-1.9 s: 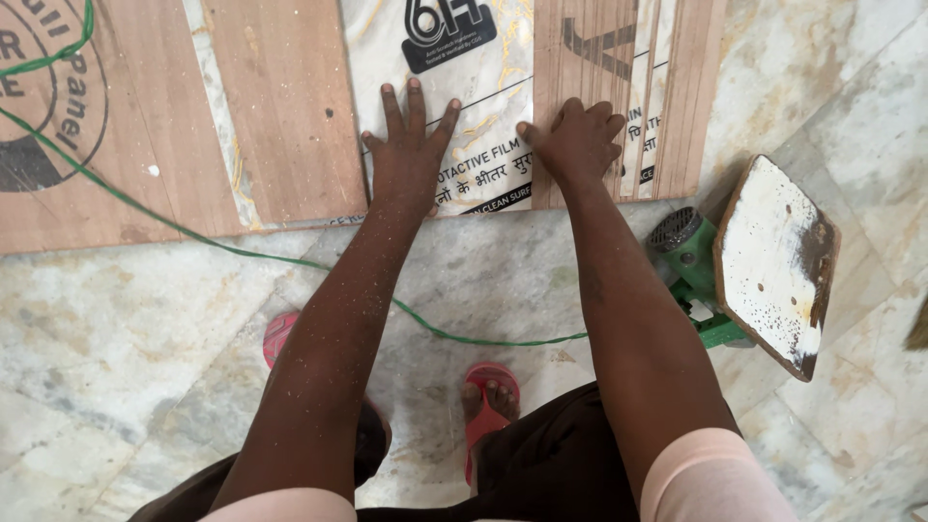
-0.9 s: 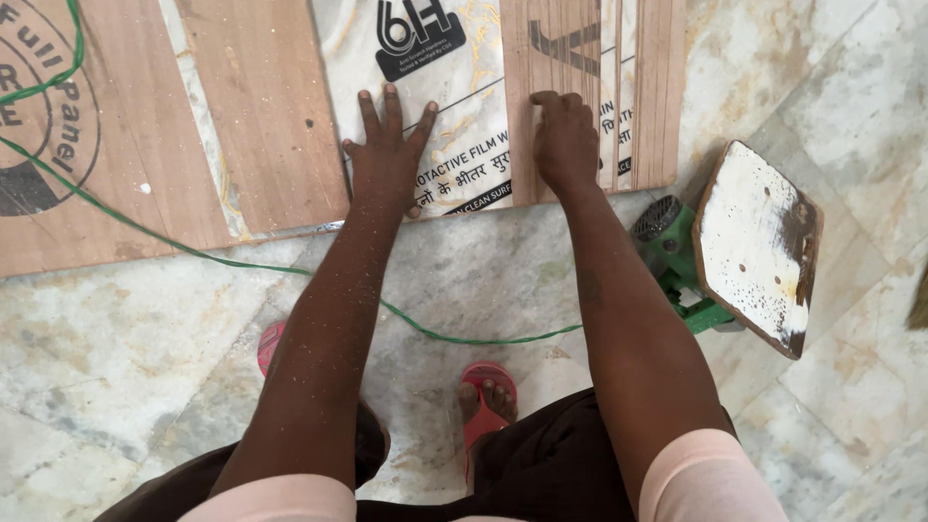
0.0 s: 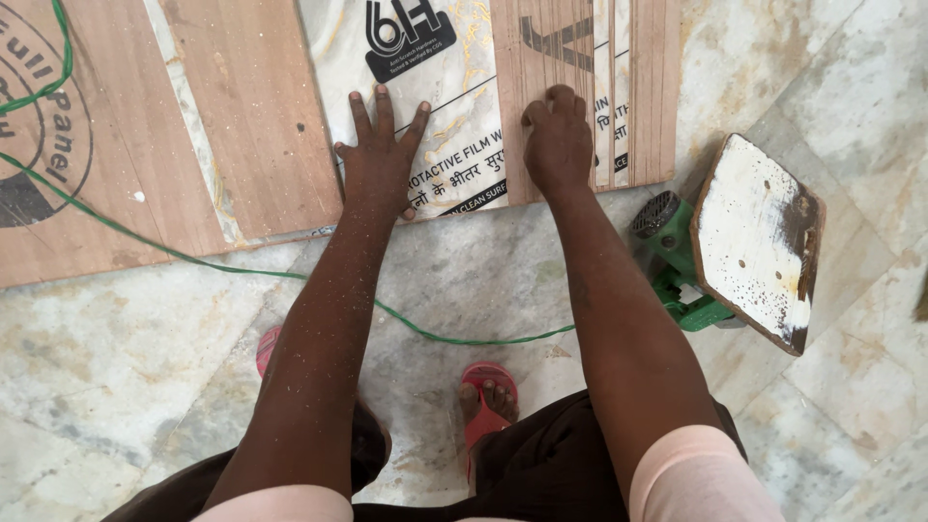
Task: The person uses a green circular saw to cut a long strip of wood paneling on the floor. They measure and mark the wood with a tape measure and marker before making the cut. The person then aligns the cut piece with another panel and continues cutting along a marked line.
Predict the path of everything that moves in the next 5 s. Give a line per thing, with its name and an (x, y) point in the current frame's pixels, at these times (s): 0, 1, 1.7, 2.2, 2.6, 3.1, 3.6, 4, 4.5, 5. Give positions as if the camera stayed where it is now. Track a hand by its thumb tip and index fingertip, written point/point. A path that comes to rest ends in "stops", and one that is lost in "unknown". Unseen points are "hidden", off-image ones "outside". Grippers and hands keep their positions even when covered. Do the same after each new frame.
plain plywood strip: (254, 119) (254, 119) (254, 119) (254, 119) (254, 119) (254, 119) (254, 119) (254, 119) outside outside
left hand: (410, 217)/(426, 104) (409, 214)/(426, 104) (393, 162)/(383, 88) (360, 139)/(324, 61) (341, 150)/(297, 58) (328, 150)/(299, 57) (332, 162)/(310, 79) (307, 99)/(236, 38) (237, 99)/(203, 94) (227, 91)/(223, 115)
right hand: (542, 124)/(532, 113) (494, 129)/(525, 85) (416, 103)/(402, 67) (403, 120)/(375, 13) (386, 113)/(378, 0) (386, 109)/(377, 8) (381, 122)/(373, 32) (377, 59)/(385, 9) (310, 98)/(332, 64) (327, 96)/(337, 69)

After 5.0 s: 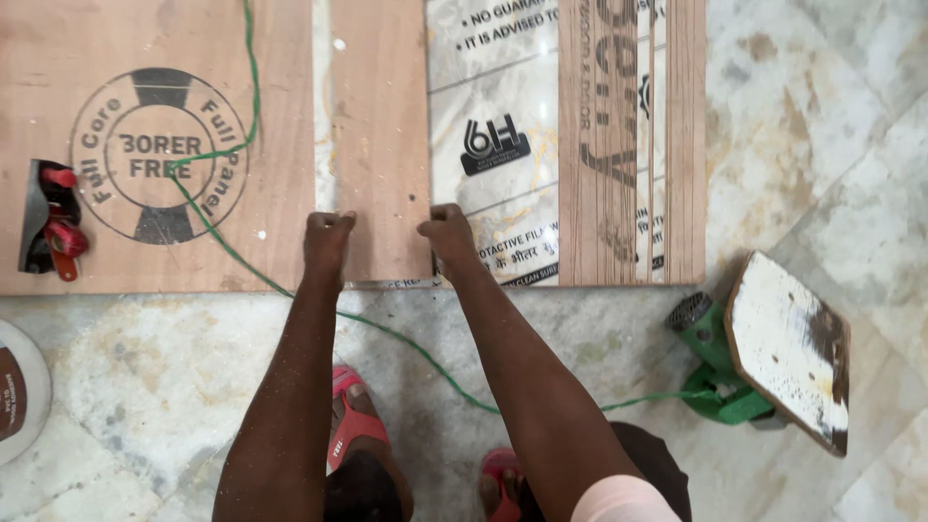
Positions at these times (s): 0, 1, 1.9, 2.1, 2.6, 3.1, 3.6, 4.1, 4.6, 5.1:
plain plywood strip: (381, 142) (465, 76) (483, 194) (485, 198) stops
left hand: (353, 217)/(342, 232) (444, 221)/(428, 190) (452, 258)/(440, 227) (454, 259)/(441, 226) (458, 263)/(445, 235) (454, 269)/(448, 252) (447, 272)/(441, 250) stops
right hand: (420, 228)/(429, 213) (512, 194)/(517, 194) (519, 249)/(520, 246) (522, 250)/(524, 247) (533, 255)/(530, 251) (526, 262)/(526, 258) (520, 267)/(520, 260) (526, 268)/(523, 263) (524, 262)/(519, 256) (525, 264)/(516, 253)

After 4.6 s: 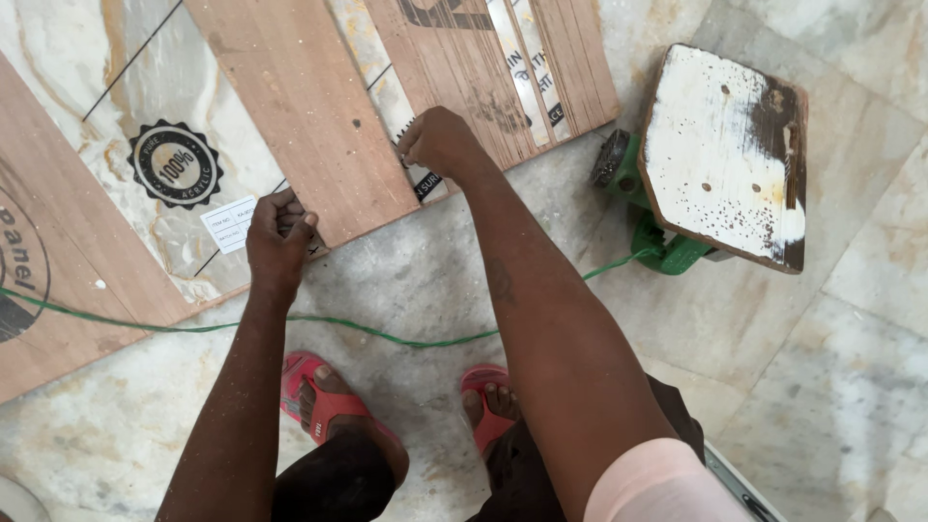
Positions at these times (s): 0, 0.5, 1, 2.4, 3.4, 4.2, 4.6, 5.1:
left hand: (313, 218)/(300, 194) (310, 217)/(297, 192) (309, 218)/(296, 193) (311, 221)/(280, 164) (308, 223)/(278, 165) (309, 226)/(279, 171) (310, 228)/(283, 172) (380, 191)/(326, 62)
right hand: (412, 158)/(404, 152) (413, 161)/(397, 152) (410, 164)/(396, 153) (395, 167)/(407, 159) (396, 172)/(404, 164) (401, 179)/(406, 172) (399, 180)/(407, 172) (404, 172)/(412, 163)

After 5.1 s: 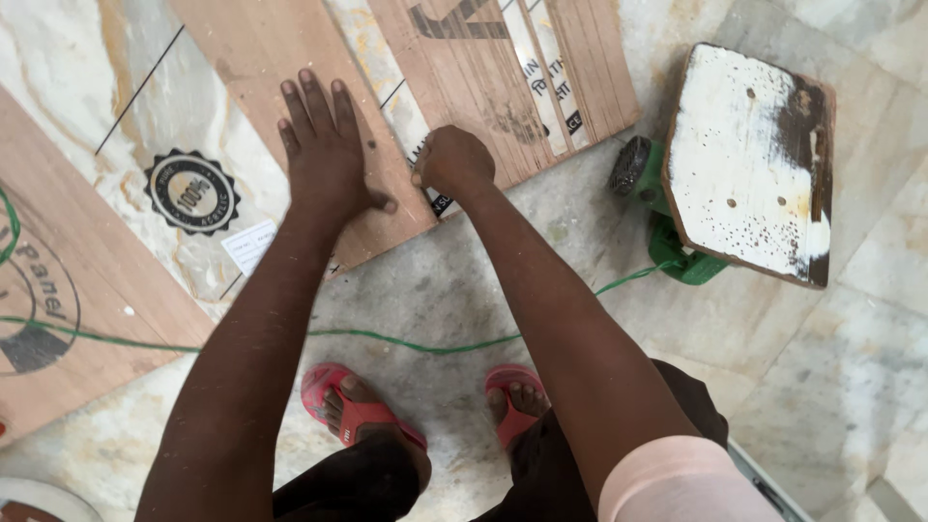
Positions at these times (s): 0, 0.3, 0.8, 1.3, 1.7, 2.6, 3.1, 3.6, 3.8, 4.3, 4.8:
plain plywood strip: (307, 122) (284, 100) (279, 60) (278, 66) (320, 78) (323, 65) (346, 95) (361, 124) (358, 125) (321, 142) (321, 142)
green circular saw: (732, 168) (732, 168) (732, 168) (732, 168) (732, 168) (781, 126) (840, 57) (632, 101) (562, 96) (496, 136) (511, 203)
green power cord: (312, 332) (312, 332) (312, 332) (439, 264) (429, 131) (418, 147) (421, 161) (399, 162) (393, 161) (352, 139) (367, 158)
left hand: (393, 206)/(329, 81) (400, 203)/(328, 78) (399, 192)/(323, 66) (401, 182)/(355, 84) (406, 168)/(389, 127) (385, 152)/(381, 139) (403, 167)/(393, 154) (398, 176)/(378, 179) (400, 177)/(388, 178) (385, 155)/(395, 149) (401, 170)/(363, 130)
right hand: (417, 181)/(424, 171) (429, 161)/(440, 153) (606, 292)/(600, 302) (479, 246)/(460, 240) (502, 109)/(470, 96) (743, 200)/(733, 187) outside/(921, 115) (660, 136)/(687, 83) (594, 127)/(618, 85) (546, 187)/(551, 145) (563, 273)/(567, 239)

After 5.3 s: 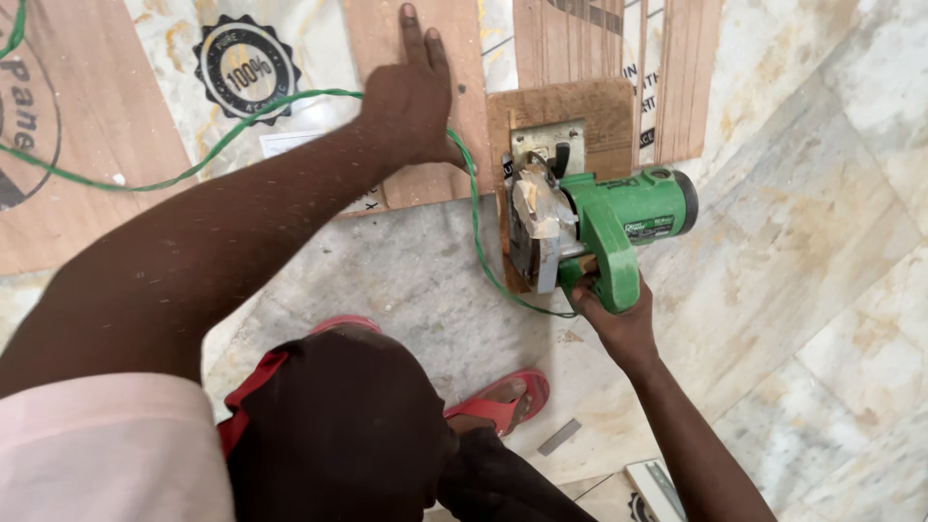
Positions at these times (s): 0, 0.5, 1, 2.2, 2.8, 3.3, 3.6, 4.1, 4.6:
plain plywood strip: (418, 96) (441, 65) (456, 53) stops
green circular saw: (583, 210) (585, 205) (600, 190) (604, 186) (607, 185) (609, 184) (605, 178) stops
green power cord: (355, 94) (402, 91) (428, 62) (409, 116) (418, 113) (422, 110) (414, 110) stops
left hand: (463, 177)/(425, 28) (454, 124)/(448, 5) (495, 89)/(500, 44) (500, 176)/(483, 149) (502, 178)/(489, 155) (497, 172)/(496, 148) (497, 174)/(487, 152) (499, 177)/(482, 162) (500, 180)/(480, 164)
right hand: (577, 293)/(589, 267) (588, 289)/(599, 267) (610, 263)/(623, 235) (617, 259)/(620, 247) stops

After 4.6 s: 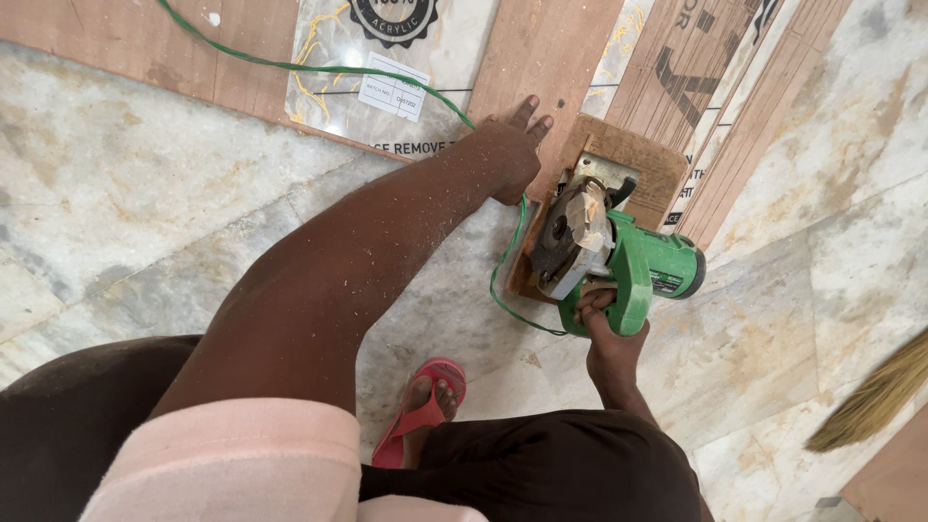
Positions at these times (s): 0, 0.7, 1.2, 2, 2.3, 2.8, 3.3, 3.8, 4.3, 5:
plain plywood strip: (539, 80) (535, 91) (513, 93) (506, 96) (513, 90) (508, 90) (510, 91) (507, 75) (537, 44) (537, 44)
green circular saw: (609, 238) (605, 232) (592, 220) (575, 238) (575, 238) (577, 233) (582, 226) (587, 219) (594, 211) (595, 205)
green power cord: (461, 115) (457, 117) (424, 114) (430, 131) (444, 131) (441, 131) (438, 126) (420, 113) (423, 117) (451, 16)
left hand: (512, 203)/(498, 182) (508, 203)/(500, 179) (496, 199)/(480, 166) (493, 209)/(494, 172) (495, 213)/(497, 181) (489, 218)/(491, 191) (485, 220)/(486, 199) (476, 212)/(480, 197) (476, 229)/(484, 219) (540, 138)/(490, 119)
right hand: (588, 311)/(595, 303) (585, 303)/(592, 295) (566, 283)/(571, 277) (551, 305)/(556, 297) (552, 304)/(558, 298) (556, 298)/(562, 290) (560, 294)/(566, 287) (559, 288)/(565, 283) (566, 280)/(569, 277) (567, 275)/(569, 270)

